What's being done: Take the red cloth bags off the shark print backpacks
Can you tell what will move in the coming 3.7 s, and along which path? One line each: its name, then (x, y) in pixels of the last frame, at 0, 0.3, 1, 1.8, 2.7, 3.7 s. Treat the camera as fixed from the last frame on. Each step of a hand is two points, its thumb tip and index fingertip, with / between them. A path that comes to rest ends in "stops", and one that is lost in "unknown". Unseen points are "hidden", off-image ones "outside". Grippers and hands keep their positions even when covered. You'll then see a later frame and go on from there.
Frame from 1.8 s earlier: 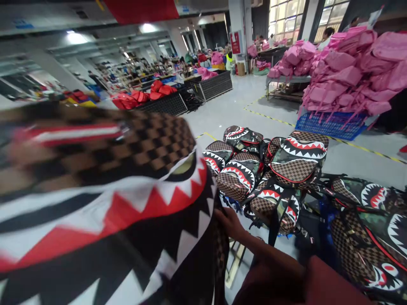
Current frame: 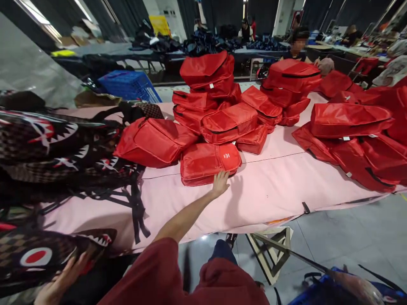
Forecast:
shark backpack with red cloth cover: (210, 163) (207, 156) (290, 199) (284, 252) outside outside
left hand: (228, 185)/(229, 173) (220, 174)/(223, 168) (255, 203)/(253, 189) (253, 211)/(245, 211) (343, 301)/(376, 295) (381, 263)/(353, 261)

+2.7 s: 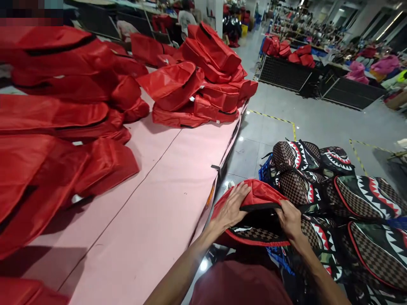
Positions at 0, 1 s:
shark backpack with red cloth cover: (253, 213) (251, 188)
left hand: (248, 207)/(251, 187) (248, 165)/(244, 177)
right hand: (275, 205)/(272, 204) (255, 161)/(262, 170)

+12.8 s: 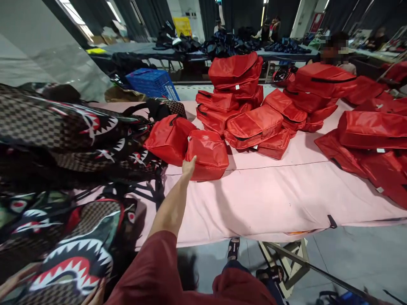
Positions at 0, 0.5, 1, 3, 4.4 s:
shark backpack with red cloth cover: (207, 154) (235, 197) (245, 206) (319, 277) (379, 300)
left hand: (196, 157)/(193, 161) (225, 225)/(223, 215) (245, 240)/(241, 229) (288, 290)/(296, 285) outside/(397, 287)

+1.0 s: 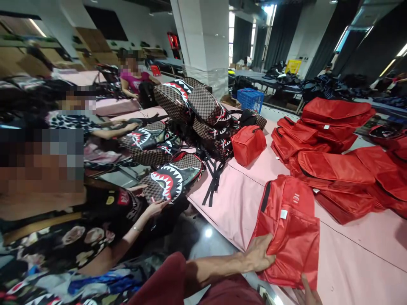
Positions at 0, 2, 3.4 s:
shark backpack with red cloth cover: (287, 230) outside outside
left hand: (277, 258)/(277, 246) outside outside
right hand: (303, 270)/(299, 267) outside outside

